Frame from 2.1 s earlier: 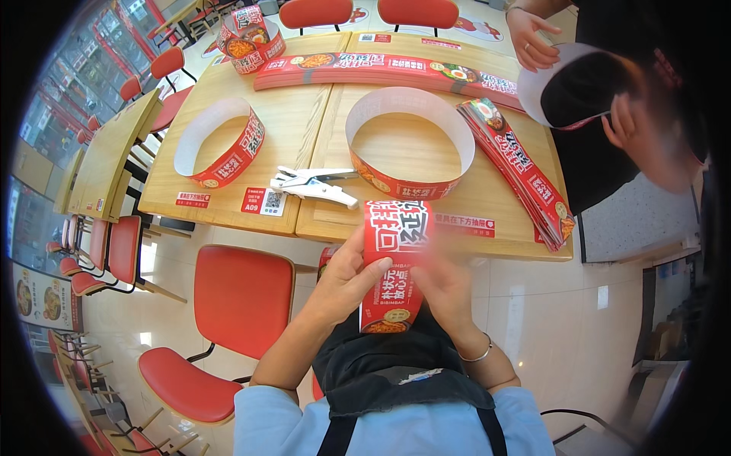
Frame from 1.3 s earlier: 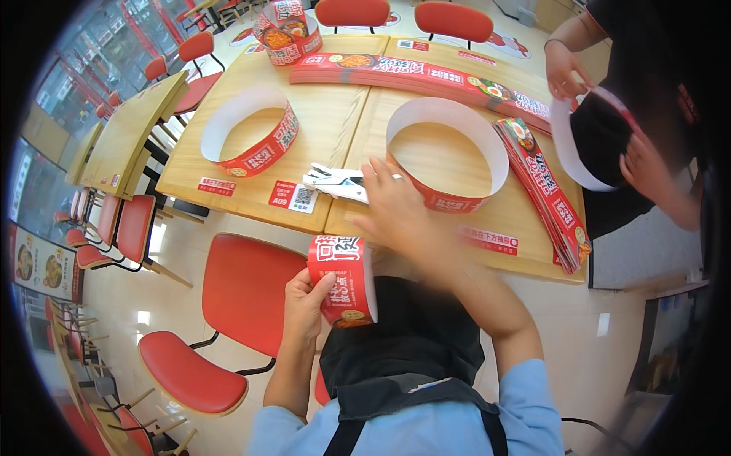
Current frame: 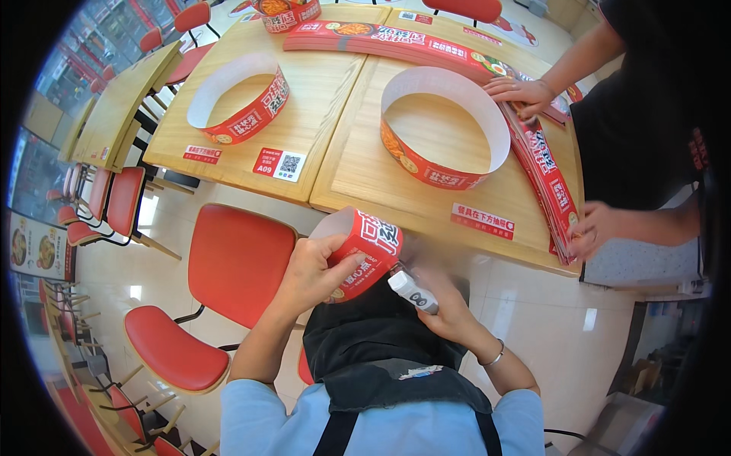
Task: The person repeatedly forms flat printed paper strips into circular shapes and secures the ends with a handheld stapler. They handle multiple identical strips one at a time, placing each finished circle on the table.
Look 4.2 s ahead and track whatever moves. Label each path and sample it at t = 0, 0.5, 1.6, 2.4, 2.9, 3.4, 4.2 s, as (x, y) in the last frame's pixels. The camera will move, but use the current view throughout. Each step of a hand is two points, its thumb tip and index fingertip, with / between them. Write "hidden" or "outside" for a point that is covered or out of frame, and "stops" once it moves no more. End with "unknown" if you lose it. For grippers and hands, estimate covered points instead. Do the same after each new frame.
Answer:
white handheld stapler: (413, 292) (410, 294) (404, 292) (389, 277) (318, 120) (328, 120) (328, 120)
red printed paper strip: (359, 253) (358, 252) (373, 262) (324, 248) (241, 240) (559, 29) (397, 93)
left hand: (363, 257)/(358, 250) (361, 261)/(357, 253) (374, 270)/(376, 257) (314, 250)/(313, 239) (219, 240)/(209, 221) (259, 222)/(260, 195) (341, 259)/(336, 260)
right hand: (422, 309)/(418, 271) (423, 308)/(416, 271) (404, 306)/(410, 278) (397, 298)/(395, 264) (316, 162)/(317, 124) (614, 59)/(615, 29) (373, 229)/(353, 205)

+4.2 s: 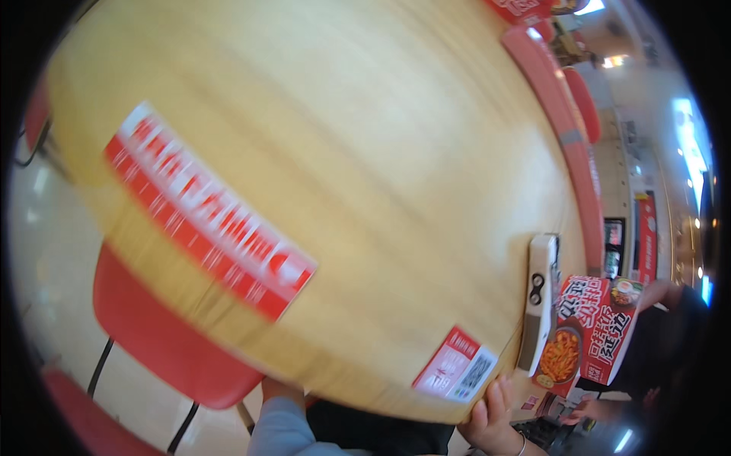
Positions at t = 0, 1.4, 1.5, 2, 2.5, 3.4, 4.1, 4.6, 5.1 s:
red printed paper strip: (602, 325) (642, 317) (630, 293) (583, 316) (589, 314) stops
red printed paper strip: hidden hidden hidden hidden (552, 127) (580, 134) hidden outside outside
right hand: (463, 406)/(479, 401) (619, 431)/(623, 429) (622, 406)/(625, 403) (644, 291)/(654, 272) (564, 189)/(572, 160) (589, 182)/(600, 151) unknown

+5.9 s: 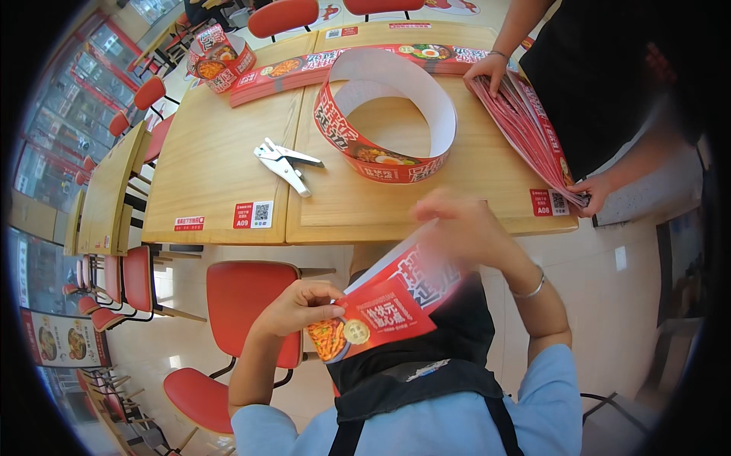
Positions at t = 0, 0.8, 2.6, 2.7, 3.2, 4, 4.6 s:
red printed paper strip: (386, 299) (357, 281) (376, 273) stops
left hand: (342, 310)/(347, 304) (333, 276)/(357, 258) (379, 272)/(378, 244) (381, 273)/(379, 243) (359, 255)/(377, 244) stops
right hand: (424, 231)/(425, 216) (387, 283)/(392, 254) (398, 262)/(406, 258) (398, 262)/(407, 259) (396, 262)/(409, 254) (393, 266)/(409, 254) (398, 262)/(409, 260)

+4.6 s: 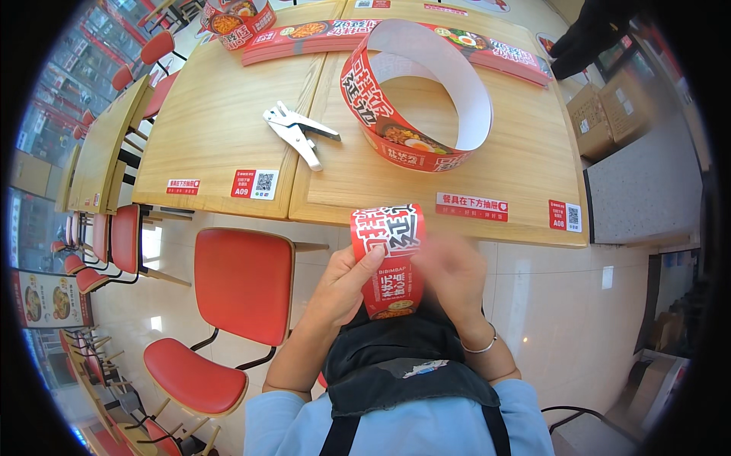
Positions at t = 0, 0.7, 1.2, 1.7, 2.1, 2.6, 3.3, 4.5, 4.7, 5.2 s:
white handheld stapler: (298, 132) (298, 132) (298, 132) (298, 132) (292, 123) (399, 294) (404, 297) (393, 294) stops
red printed paper strip: (389, 260) (390, 260) (391, 261) (365, 267) (280, 266) (317, 267) (351, 267) (363, 268) (362, 269) (355, 268)
left hand: (377, 249)/(396, 239) (374, 246)/(393, 238) (394, 265)/(398, 245) (362, 257)/(361, 241) (275, 262)/(271, 250) (320, 262)/(318, 253) (357, 278)/(353, 268) (366, 278)/(365, 259) stops
right hand: (413, 257)/(425, 256) (415, 255)/(424, 255) (415, 253)/(424, 249) (372, 253)/(386, 247) (305, 150)/(320, 123) (402, 330)/(387, 302) (416, 311)/(410, 271) (402, 302)/(405, 272) (398, 305)/(403, 274) (396, 302)/(403, 274)

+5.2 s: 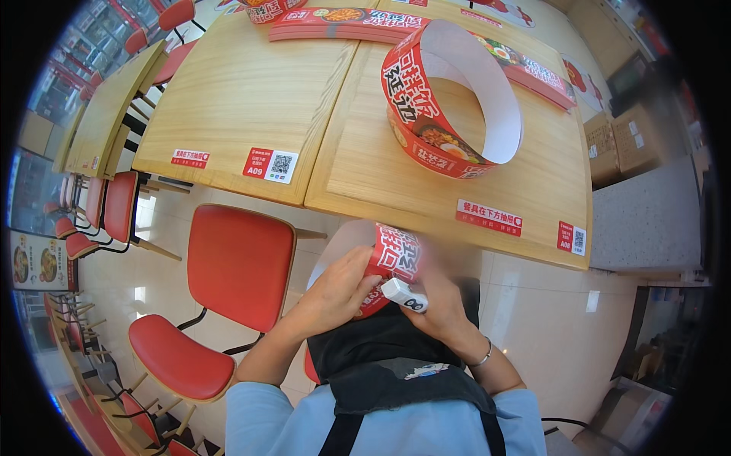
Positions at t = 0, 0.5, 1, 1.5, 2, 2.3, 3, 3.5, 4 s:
white handheld stapler: (405, 295) (401, 285) (404, 286) (404, 280) (405, 271) (411, 272) (389, 232) (366, 156) (366, 156)
red printed paper strip: (371, 266) (387, 270) (365, 290) (341, 303) (346, 292) (360, 298) (343, 98) (605, 127) (630, 204)
left hand: (380, 278)/(381, 262) (377, 277)/(382, 258) (399, 292)/(386, 262) (394, 288)/(382, 254) (394, 280)/(378, 251) (386, 273)/(381, 252) (272, 14)/outside (568, 180)/(576, 178) (501, 222)/(525, 212)
right hand: (402, 303)/(413, 276) (400, 291)/(409, 271) (399, 294)/(411, 272) (412, 291)/(419, 270) (409, 281)/(417, 268) (412, 281)/(422, 267) (401, 255)/(415, 218) (399, 246)/(395, 224) (541, 165)/(546, 158)

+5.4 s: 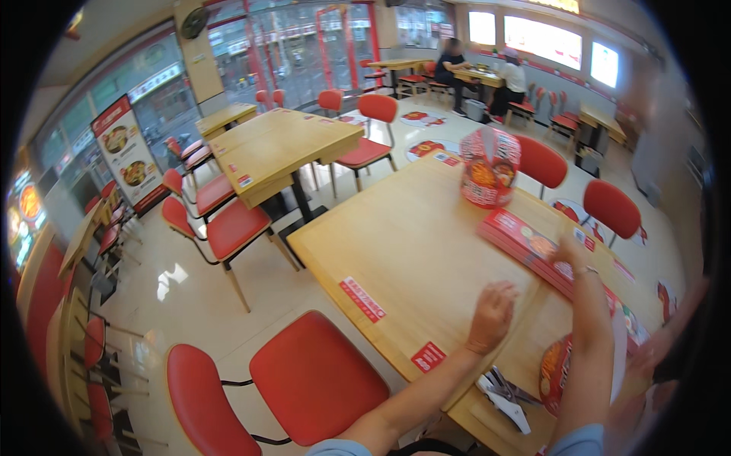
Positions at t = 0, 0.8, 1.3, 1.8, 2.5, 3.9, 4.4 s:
red printed paper strip: hidden (536, 252) (566, 299) outside outside outside outside
left hand: (511, 301)/(514, 292) (505, 306)/(507, 298) (497, 334)/(511, 304) (296, 361)/(297, 366) outside outside outside
right hand: (548, 259)/(559, 245) (557, 254)/(562, 249) (570, 272)/(579, 269) (558, 450)/(553, 447) outside/(572, 454) outside outside

